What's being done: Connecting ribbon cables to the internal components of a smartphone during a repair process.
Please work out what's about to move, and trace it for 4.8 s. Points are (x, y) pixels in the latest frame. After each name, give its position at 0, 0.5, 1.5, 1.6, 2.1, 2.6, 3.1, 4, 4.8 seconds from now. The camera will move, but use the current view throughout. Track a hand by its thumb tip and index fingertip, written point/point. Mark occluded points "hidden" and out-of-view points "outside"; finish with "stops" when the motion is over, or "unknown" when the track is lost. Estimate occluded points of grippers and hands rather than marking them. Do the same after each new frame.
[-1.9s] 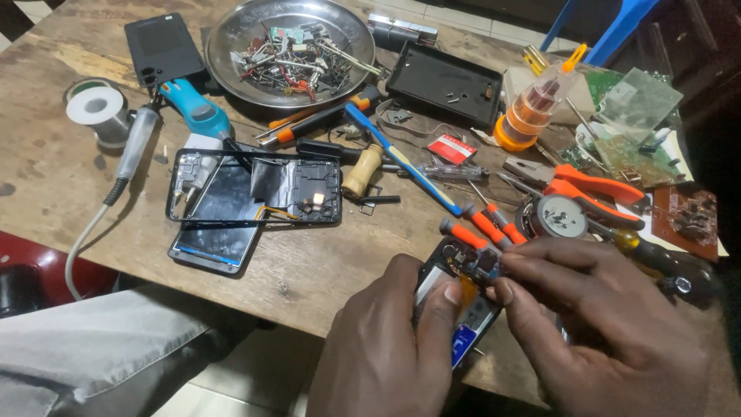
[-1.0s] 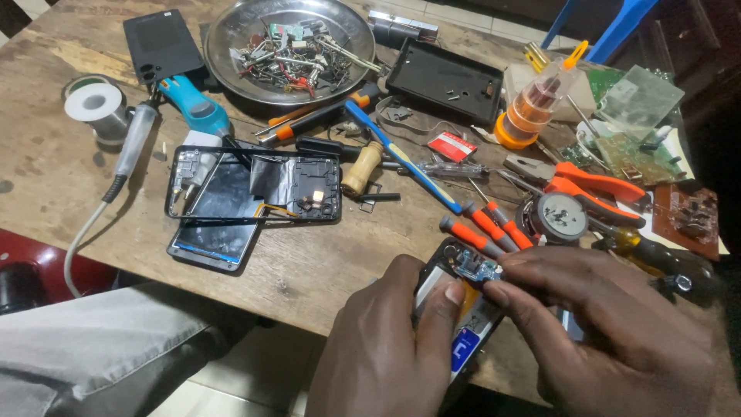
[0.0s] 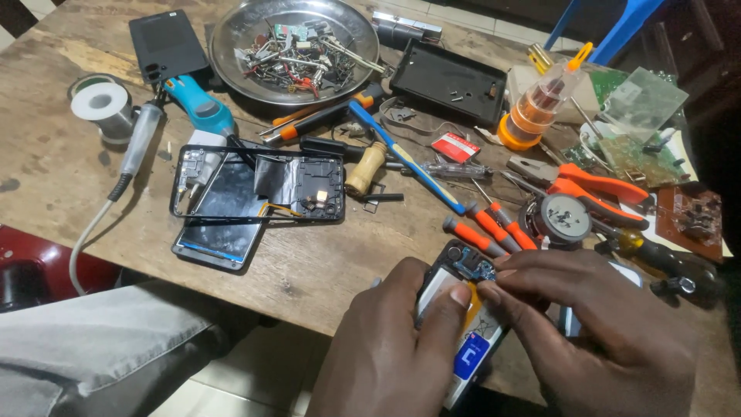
opened Samsung smartphone with exposed battery: (469, 334) (471, 336) (477, 344) (477, 348) (478, 353) (480, 357) (484, 356) (491, 367) (499, 364)
small blue charging circuit board: (476, 268) (477, 268) (485, 287) (483, 289) (483, 287) (481, 291) (483, 291) (490, 295) (496, 291)
left hand: (459, 286)/(439, 308) (461, 290)/(441, 311) (475, 280)/(435, 321) (473, 278)/(431, 327) (468, 279)/(421, 341) (457, 284)/(439, 339) (464, 292)/(444, 335) (472, 302)/(459, 342) (491, 271)/(472, 329)
right hand: (482, 278)/(498, 283) (485, 276)/(499, 283) (509, 286)/(501, 267) (506, 288)/(501, 268) (487, 308)/(484, 278) (491, 314)/(490, 282) (489, 309)/(491, 278) (498, 306)/(496, 281) (505, 301)/(502, 274)

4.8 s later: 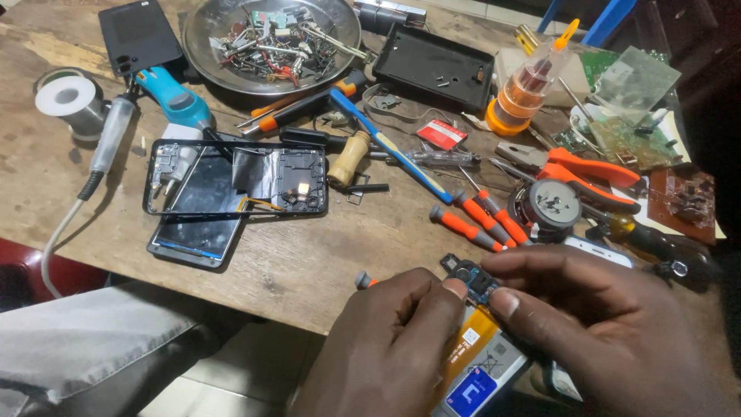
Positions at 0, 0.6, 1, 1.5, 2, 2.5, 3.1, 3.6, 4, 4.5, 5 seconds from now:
opened Samsung smartphone with exposed battery: (477, 358) (476, 363) (483, 367) (474, 362) (472, 366) (472, 366) (481, 374) (483, 375) (476, 387) (478, 379) (497, 289)
small blue charging circuit board: (477, 281) (473, 289) (473, 295) (464, 288) (464, 292) (470, 292) (475, 298) (478, 299) (484, 318) (476, 305) (439, 228)
left hand: (470, 261)/(449, 322) (466, 275)/(436, 336) (453, 298)/(478, 330) (448, 293)/(435, 338) (448, 301)/(440, 340) (449, 306)/(448, 332) (459, 319)/(448, 344) (464, 320)/(467, 322) (464, 347)/(444, 354) (455, 327)/(453, 334) (423, 240)/(446, 232)
right hand: (489, 291)/(486, 264) (484, 305)/(481, 276) (494, 310)/(485, 277) (483, 301)/(477, 274) (478, 306)/(478, 279) (484, 307)/(486, 285) (484, 315)/(493, 289) (483, 314)/(487, 282) (472, 326)/(474, 301) (489, 291)/(491, 261) (554, 255)/(557, 219)

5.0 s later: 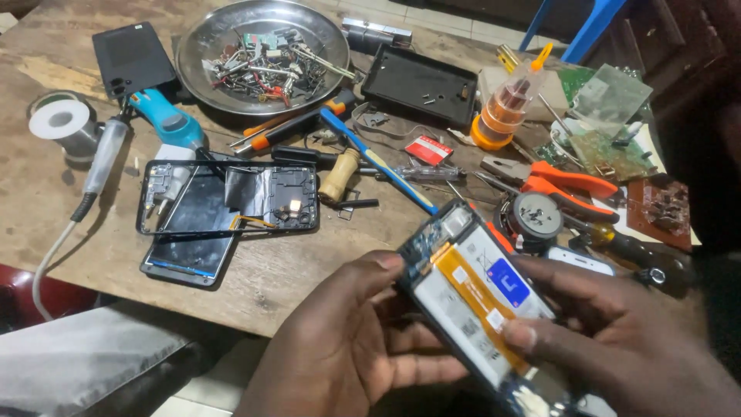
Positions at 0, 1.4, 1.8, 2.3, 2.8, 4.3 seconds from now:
opened Samsung smartphone with exposed battery: (480, 303) (470, 228) (406, 218) (389, 222) (359, 221) (380, 214)
small blue charging circuit board: (424, 244) (466, 346) (454, 334) (437, 318) (430, 304) (442, 329)
left hand: (408, 258)/(430, 249) (474, 348)/(452, 251) (467, 311)/(430, 212) (453, 305)/(410, 219) (440, 307)/(387, 228) (442, 318)/(403, 242)
right hand: (535, 269)/(537, 233) (549, 293)/(550, 239) (500, 322)/(505, 276) (487, 313)/(495, 276) (448, 317)/(458, 294) (453, 319)/(460, 304)

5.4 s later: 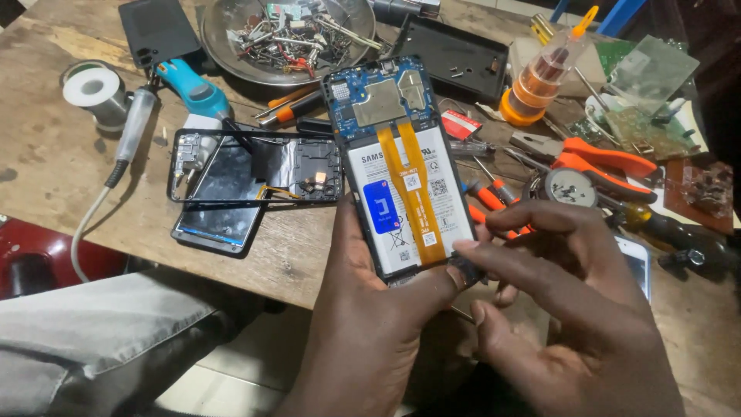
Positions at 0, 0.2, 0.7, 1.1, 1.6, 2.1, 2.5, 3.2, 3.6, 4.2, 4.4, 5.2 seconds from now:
opened Samsung smartphone with exposed battery: (403, 176) (403, 177) (406, 187) (402, 182) (394, 187) (399, 184) (409, 177) (425, 183) (430, 187) (430, 189) (426, 190) (434, 195)
small blue charging circuit board: (467, 272) (466, 271) (460, 280) (455, 272) (464, 273) (466, 273) (477, 273) (469, 288) (469, 293) (480, 293) (479, 294) (464, 281)
left hand: (472, 266)/(413, 181) (468, 269)/(415, 177) (456, 271)/(419, 179) (448, 268)/(411, 171) (450, 268)/(410, 178) (458, 267)/(416, 179) (462, 264)/(424, 184) (470, 279)/(442, 190) (475, 282)/(442, 204) (481, 281)/(449, 209) (480, 281)/(449, 211) (492, 282)/(453, 212)
right hand: (482, 295)/(470, 243) (478, 288)/(470, 250) (477, 298)/(473, 255) (471, 286)/(469, 262) (496, 283)/(491, 272) (500, 281)/(499, 268) (493, 282)/(501, 244) (477, 278)/(498, 253) (476, 281)/(493, 259) (475, 255)/(493, 224) (477, 251)/(494, 220) (493, 276)/(505, 247)

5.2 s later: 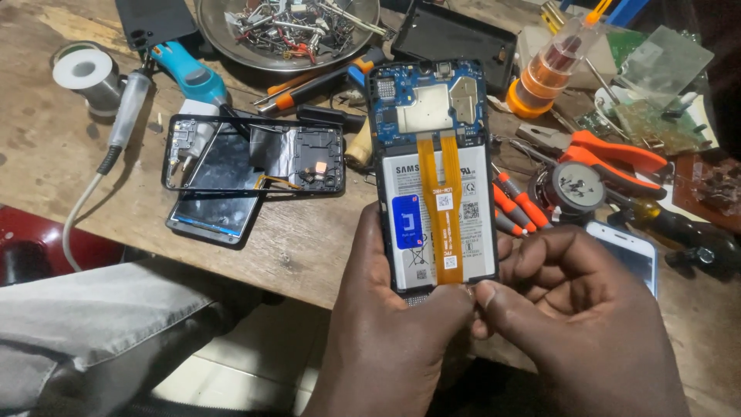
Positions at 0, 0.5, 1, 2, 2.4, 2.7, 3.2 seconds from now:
opened Samsung smartphone with exposed battery: (434, 185) (396, 177) (401, 199) (426, 153) (422, 150) (424, 150) (432, 163)
small blue charging circuit board: (464, 275) (454, 267) (449, 265) (468, 268) (466, 266) (469, 266) (465, 279)
left hand: (493, 275)/(453, 203) (441, 257)/(408, 173) (430, 256)/(414, 173) (455, 264)/(441, 153) (450, 262)/(432, 149) (457, 270)/(425, 144) (499, 282)/(454, 168)
right hand: (494, 270)/(506, 241) (468, 276)/(480, 249) (471, 275)/(485, 246) (487, 278)/(487, 259) (496, 284)/(488, 260) (486, 274)/(493, 259) (502, 276)/(493, 239)

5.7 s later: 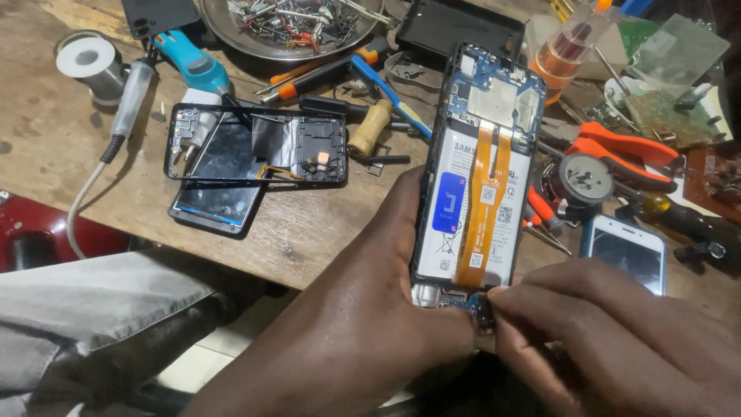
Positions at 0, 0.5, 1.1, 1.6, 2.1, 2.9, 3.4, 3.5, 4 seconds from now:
opened Samsung smartphone with exposed battery: (478, 185) (476, 178) (486, 180) (478, 168) (468, 179) (481, 193) stops
small blue charging circuit board: (469, 302) (466, 297) (473, 306) (483, 301) (474, 299) (477, 312) stops
left hand: (496, 327)/(496, 195) (482, 303)/(495, 192) (481, 303)/(496, 189) (505, 304)/(491, 165) (508, 328)/(494, 180) (492, 313)/(513, 181) (483, 315)/(508, 179) (481, 319)/(507, 176) (492, 326)/(506, 178)

